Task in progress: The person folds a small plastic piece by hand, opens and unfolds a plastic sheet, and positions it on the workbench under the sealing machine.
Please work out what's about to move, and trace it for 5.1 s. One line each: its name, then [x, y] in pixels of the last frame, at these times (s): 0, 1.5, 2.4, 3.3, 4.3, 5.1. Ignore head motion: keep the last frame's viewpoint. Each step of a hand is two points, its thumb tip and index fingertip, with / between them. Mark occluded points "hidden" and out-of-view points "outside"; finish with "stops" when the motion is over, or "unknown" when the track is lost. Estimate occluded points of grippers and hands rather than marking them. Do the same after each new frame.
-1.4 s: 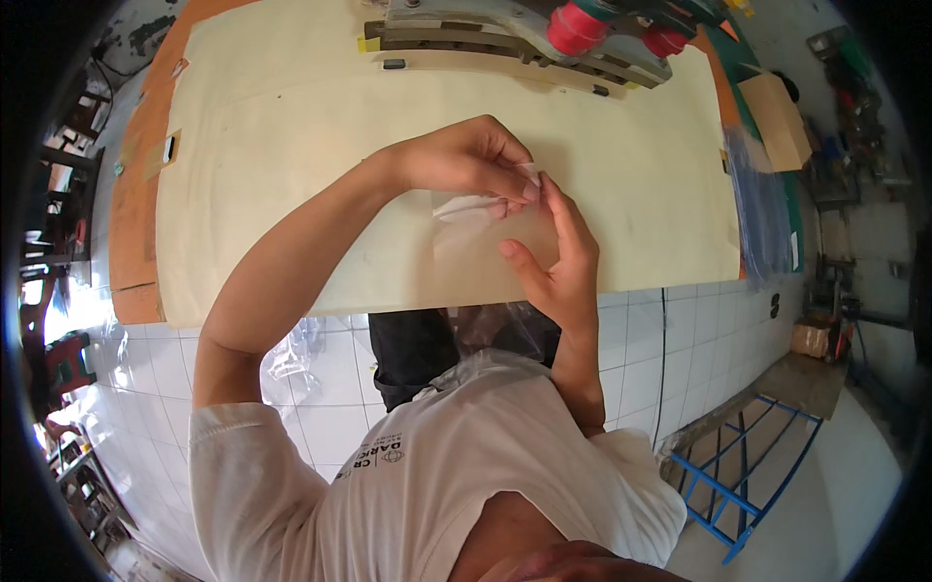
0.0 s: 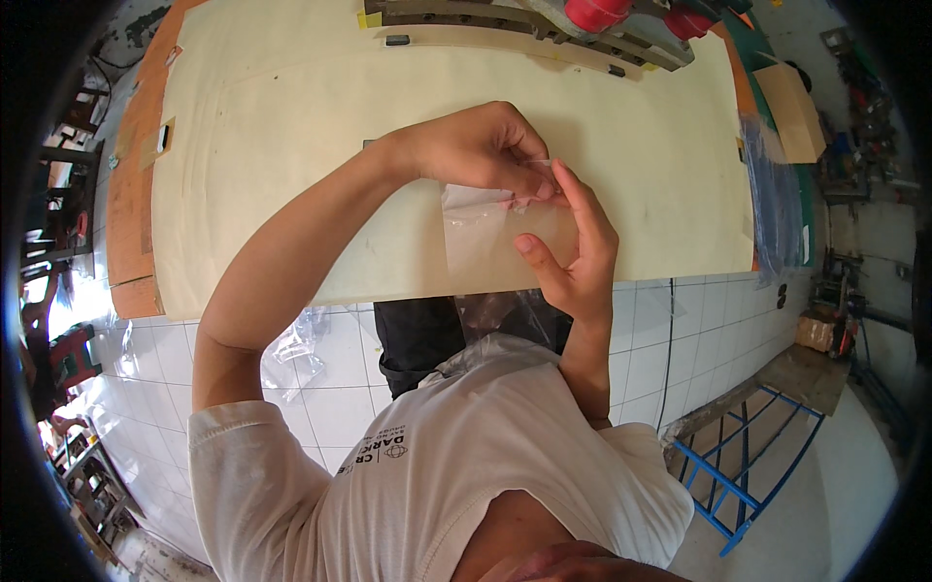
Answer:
right hand: [521, 232]/[555, 164] [545, 224]/[570, 188] [547, 225]/[581, 186] [556, 223]/[585, 184] [538, 221]/[556, 198] [542, 216]/[558, 194]

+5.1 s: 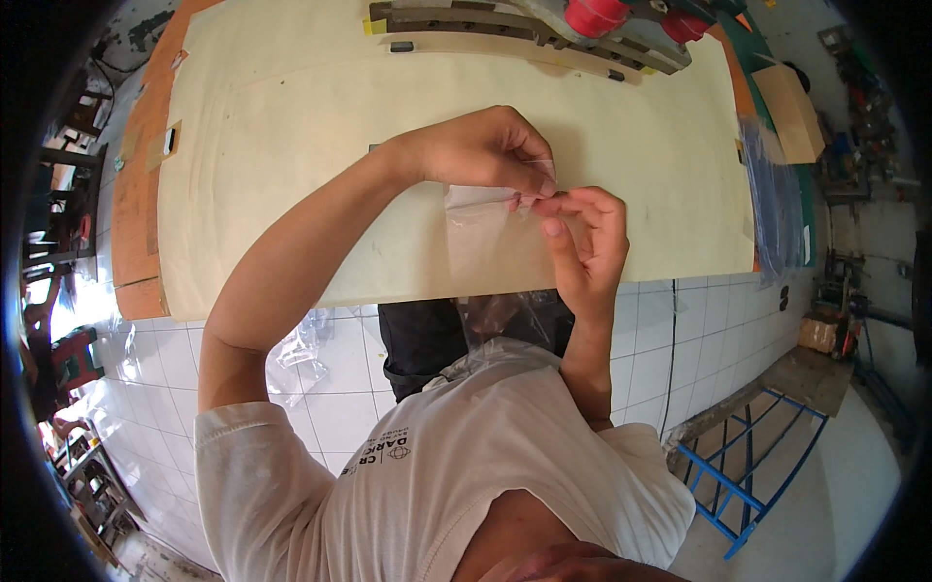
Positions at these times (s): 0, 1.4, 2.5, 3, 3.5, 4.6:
right hand: [545, 218]/[560, 197] [555, 216]/[561, 210] [559, 215]/[575, 200] [552, 217]/[578, 190] [551, 214]/[570, 197] [546, 216]/[567, 195]

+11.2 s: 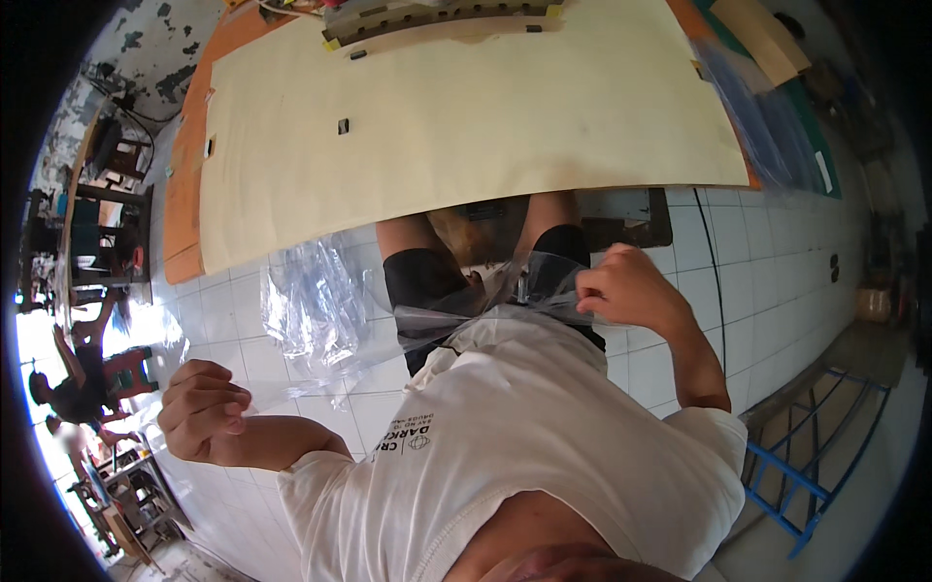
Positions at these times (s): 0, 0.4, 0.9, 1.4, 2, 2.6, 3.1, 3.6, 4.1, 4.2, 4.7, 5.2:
clear plastic sheet: [473, 313] [469, 296] [464, 331] [454, 308] [505, 329] [578, 297] [603, 249] [746, 195] [735, 324] [694, 323] [552, 340] [563, 343]
left hand: [244, 418]/[237, 415] [182, 417]/[180, 398] [110, 528]/[100, 515] unknown
right hand: [585, 310]/[595, 301] [656, 304]/[664, 296] [686, 283]/[696, 251] [614, 213]/[609, 192] [634, 150]/[624, 136] [740, 150]/[675, 116] [758, 157]/[740, 148] unknown

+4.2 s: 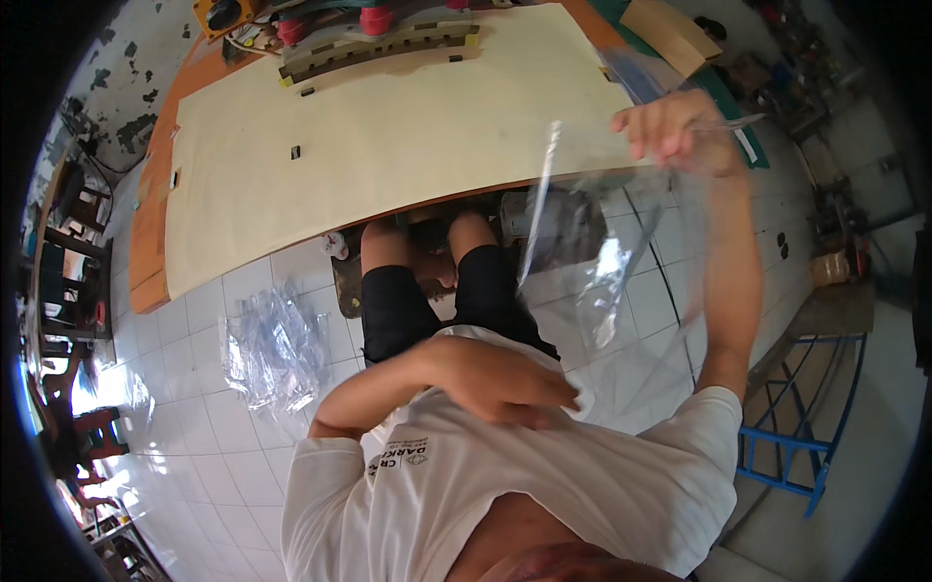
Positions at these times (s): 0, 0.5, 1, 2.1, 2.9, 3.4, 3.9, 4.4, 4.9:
clear plastic sheet: [619, 262] [481, 275] [494, 283] [453, 282] [385, 212] [356, 183] [365, 178] [362, 196] [439, 247]
left hand: [546, 430]/[577, 405] [455, 193]/[457, 136] [472, 182]/[464, 173] [312, 166]/[303, 157] [215, 74]/[219, 56] [223, 65]/[226, 52] [226, 69]/[227, 52] [214, 89]/[215, 69] [271, 177]/[264, 167]
right hand: [694, 152]/[670, 156] [503, 161]/[480, 193] [500, 149]/[471, 155] [650, 283]/[576, 197] [572, 199]/[561, 161] [535, 175]/[510, 151] [530, 188]/[517, 167] [524, 195]/[525, 183] [602, 174]/[599, 178]

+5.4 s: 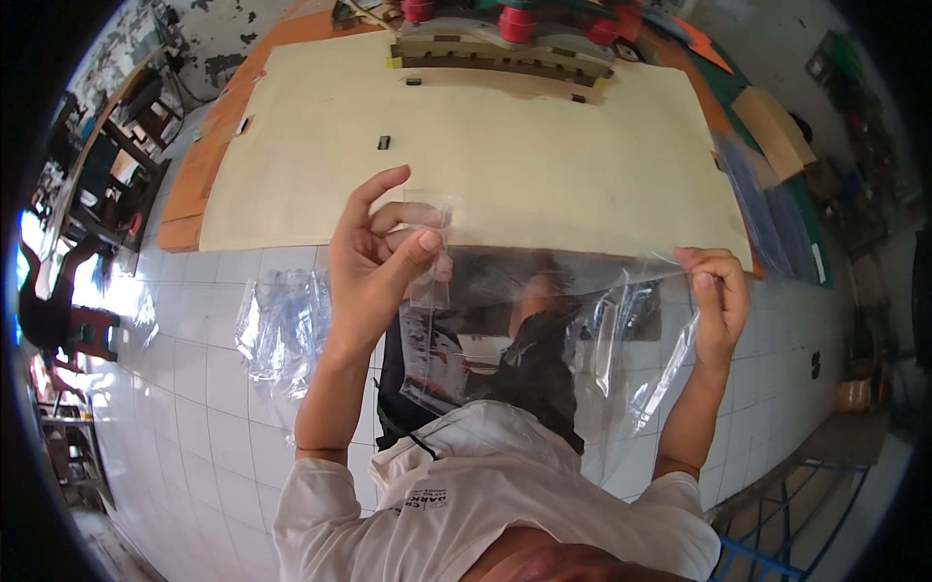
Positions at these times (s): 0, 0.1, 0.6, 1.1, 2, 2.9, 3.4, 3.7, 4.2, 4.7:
clear plastic sheet: [546, 327] [550, 326] [654, 336] [578, 325] [560, 324] [498, 309] [507, 310] [505, 315] [516, 314] [534, 341]
left hand: [433, 232]/[418, 189] [440, 235]/[437, 200] [520, 221]/[533, 212] [491, 242]/[490, 205] [480, 237]/[479, 215] [387, 213]/[374, 182] [369, 189]/[358, 154] [373, 193]/[362, 160] [404, 192]/[394, 163] [592, 309]/[615, 180]
right hand: [702, 272]/[696, 271] [709, 269]/[702, 266] [807, 250]/[799, 250] [707, 269]/[703, 271] [702, 279]/[695, 280] [635, 274]/[639, 267] [640, 277]/[644, 270] [638, 273]/[645, 264] [650, 275]/[647, 269] [628, 306]/[605, 268]

